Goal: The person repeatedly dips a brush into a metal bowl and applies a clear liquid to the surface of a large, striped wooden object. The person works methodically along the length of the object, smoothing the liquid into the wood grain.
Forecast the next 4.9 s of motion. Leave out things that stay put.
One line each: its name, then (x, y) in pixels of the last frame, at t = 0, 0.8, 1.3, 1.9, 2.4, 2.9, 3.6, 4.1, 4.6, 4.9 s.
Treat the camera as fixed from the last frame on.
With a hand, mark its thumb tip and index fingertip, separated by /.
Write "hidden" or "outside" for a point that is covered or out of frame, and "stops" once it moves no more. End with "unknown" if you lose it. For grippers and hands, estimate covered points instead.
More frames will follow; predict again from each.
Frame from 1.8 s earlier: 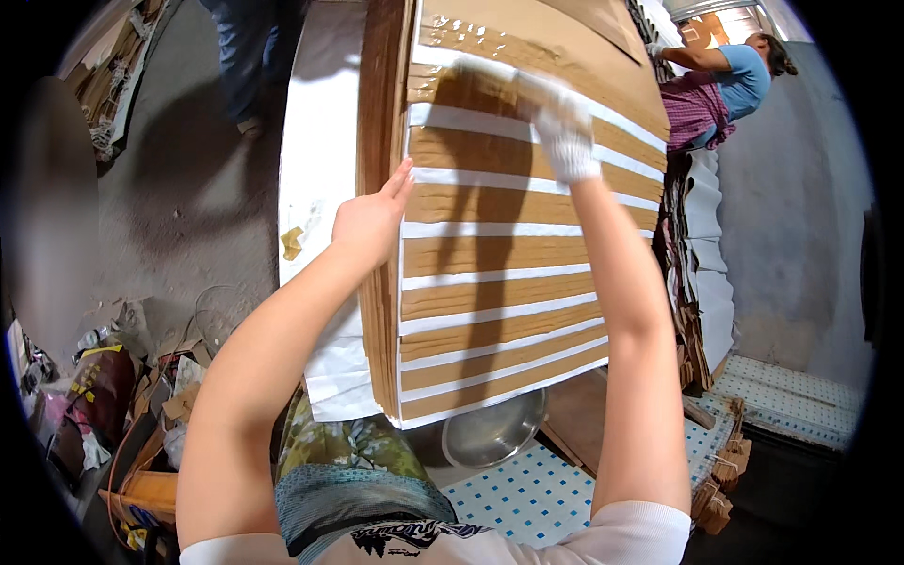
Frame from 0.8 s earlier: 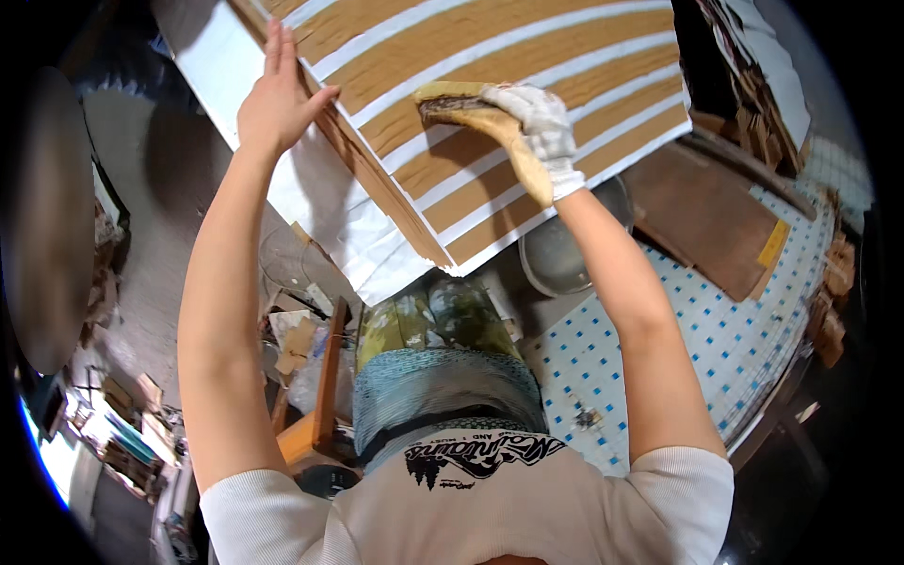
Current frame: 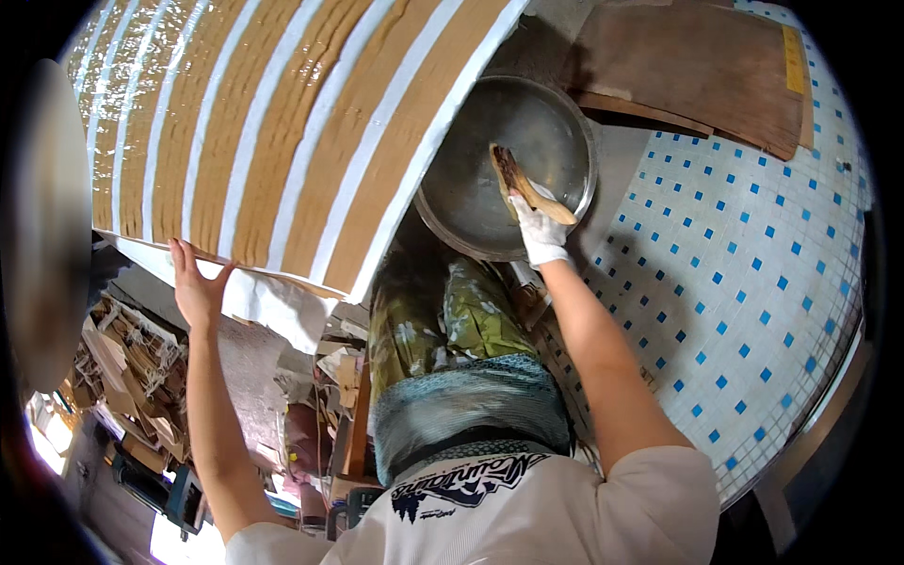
wooden-handled wide brush: (523, 188) (561, 194) (400, 132) outside outside outside (422, 42) (322, 205) (309, 229) (345, 268)
left hand: (228, 262)/(182, 239) (238, 268)/(179, 247) (242, 266)/(184, 244) (242, 274)/(183, 253) (241, 279)/(182, 257) (241, 277)/(183, 252) (239, 266)/(184, 245) (243, 257)/(187, 235) (229, 266)/(190, 227) (233, 255)/(190, 227)
right hand: (512, 196)/(522, 183) (562, 197)/(554, 197) (390, 142)/(396, 123) outside outside outside (411, 64)/(415, 40) (319, 207)/(304, 181) (311, 225)/(297, 208) (360, 252)/(340, 235)

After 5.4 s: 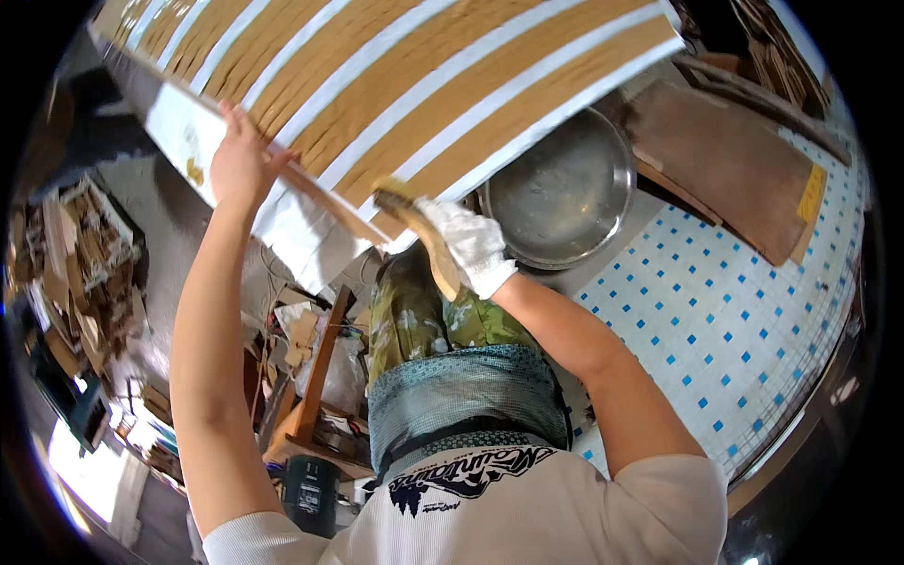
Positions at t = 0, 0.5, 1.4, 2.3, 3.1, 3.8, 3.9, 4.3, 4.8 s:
wooden-handled wide brush: (421, 229) (543, 97) (673, 40) outside outside (673, 28) (642, 38) (673, 31) (624, 61)
left hand: (290, 152)/(239, 107) (269, 158)/(225, 110) (259, 173)/(212, 125) (260, 176)/(216, 123) (259, 180)/(218, 128) (259, 178)/(217, 124) (256, 179)/(218, 123) (254, 170)/(217, 119) (264, 161)/(223, 112)
right hand: (443, 212)/(444, 177) (553, 116)/(552, 110) (660, 46)/(659, 67) (641, 10)/(644, 18) outside (655, 34)/(663, 46) (648, 42)/(657, 45) (662, 17)/(659, 1) (604, 77)/(607, 62)

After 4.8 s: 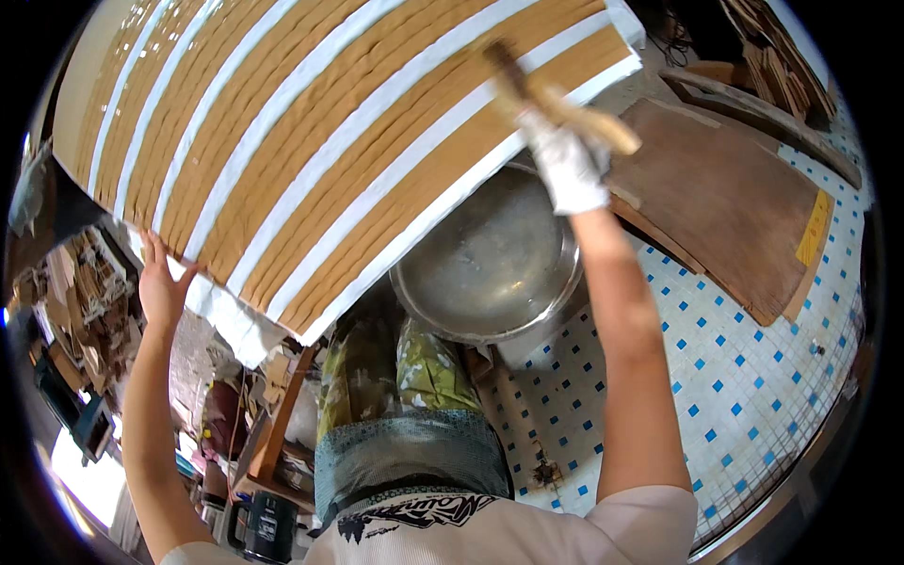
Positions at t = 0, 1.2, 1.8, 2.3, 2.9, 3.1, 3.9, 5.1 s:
wooden-handled wide brush: (544, 99) (357, 270) (321, 330) (241, 246) (244, 192) (344, 314) (404, 297) outside
left hand: (191, 266)/(150, 230) (200, 253)/(153, 223) (205, 266)/(152, 227) (179, 273)/(161, 224) (174, 268)/(161, 219) (173, 270)/(165, 217) (172, 280)/(164, 228) (163, 289)/(155, 240)
right hand: (518, 126)/(522, 104) (350, 290)/(350, 264) (328, 338)/(332, 312) (260, 227)/(226, 219) (262, 195)/(224, 182) (343, 281)/(328, 276) (404, 277)/(382, 267) outside

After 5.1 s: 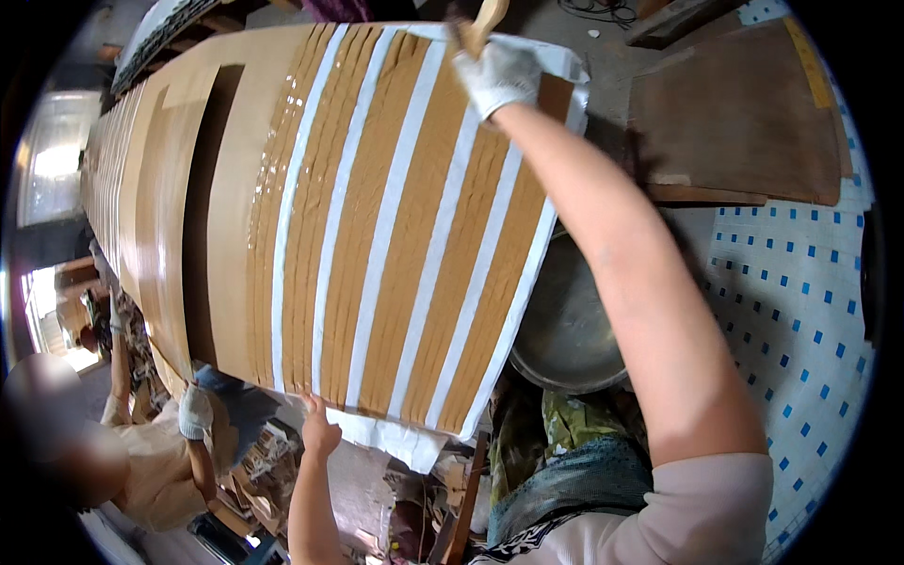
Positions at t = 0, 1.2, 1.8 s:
wooden-handled wide brush: (473, 34) (567, 145) (494, 438)
left hand: (331, 427)/(313, 394) (324, 417)/(307, 383) (370, 444)/(358, 427)
right hand: (438, 63)/(471, 76) (567, 154)/(577, 129) (508, 447)/(503, 431)

